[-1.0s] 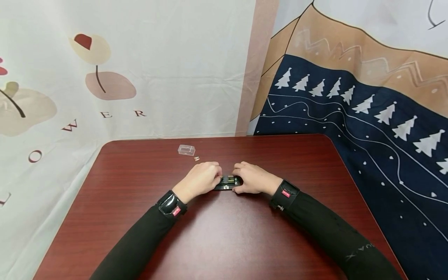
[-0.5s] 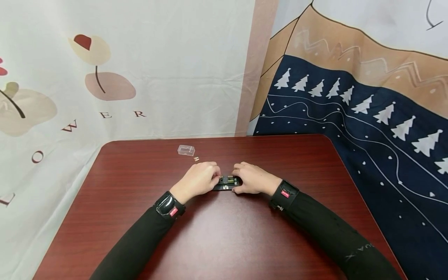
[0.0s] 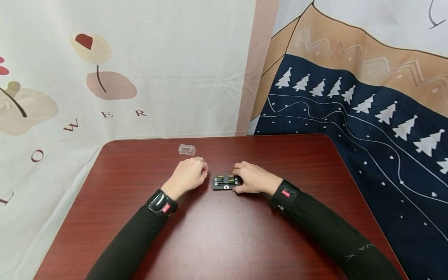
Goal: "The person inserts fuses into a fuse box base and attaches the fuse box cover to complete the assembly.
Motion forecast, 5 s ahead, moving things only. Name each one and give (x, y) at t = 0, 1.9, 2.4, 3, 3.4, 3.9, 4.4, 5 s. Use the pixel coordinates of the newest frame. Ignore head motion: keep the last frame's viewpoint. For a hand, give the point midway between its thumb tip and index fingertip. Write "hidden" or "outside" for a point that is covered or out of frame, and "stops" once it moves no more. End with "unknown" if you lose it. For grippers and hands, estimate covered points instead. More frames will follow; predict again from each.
small blade fuse: (197, 158) (197, 158) (198, 159) (198, 159) (198, 159) (199, 159) (203, 160) (208, 163)
left hand: (206, 173) (193, 158) (193, 157) (195, 158) (195, 159) (197, 158) (202, 159) (207, 164)

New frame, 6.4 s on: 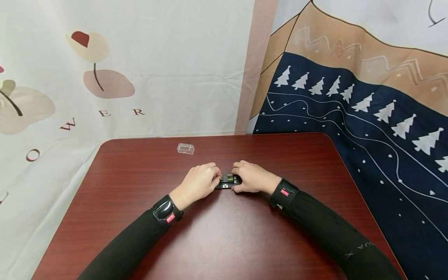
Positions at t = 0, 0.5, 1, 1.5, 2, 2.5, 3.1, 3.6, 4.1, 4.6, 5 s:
left hand: (220, 179) (220, 180) (220, 181) (220, 182) (220, 183) (219, 183) (219, 183) (220, 183) (221, 182) (218, 177) (197, 153)

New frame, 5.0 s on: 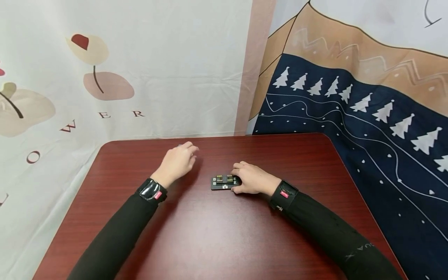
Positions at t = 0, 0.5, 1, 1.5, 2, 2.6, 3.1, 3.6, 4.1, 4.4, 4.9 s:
clear plastic fuse box cover: (185, 150) (185, 150) (185, 150) (187, 151) (190, 150) (202, 157) (213, 165) (217, 168) (223, 174) (225, 177) (226, 178)
left hand: (197, 154) (182, 148) (181, 147) (183, 149) (185, 149) (199, 158) (209, 166) (213, 170) (219, 176) (222, 179) (223, 180)

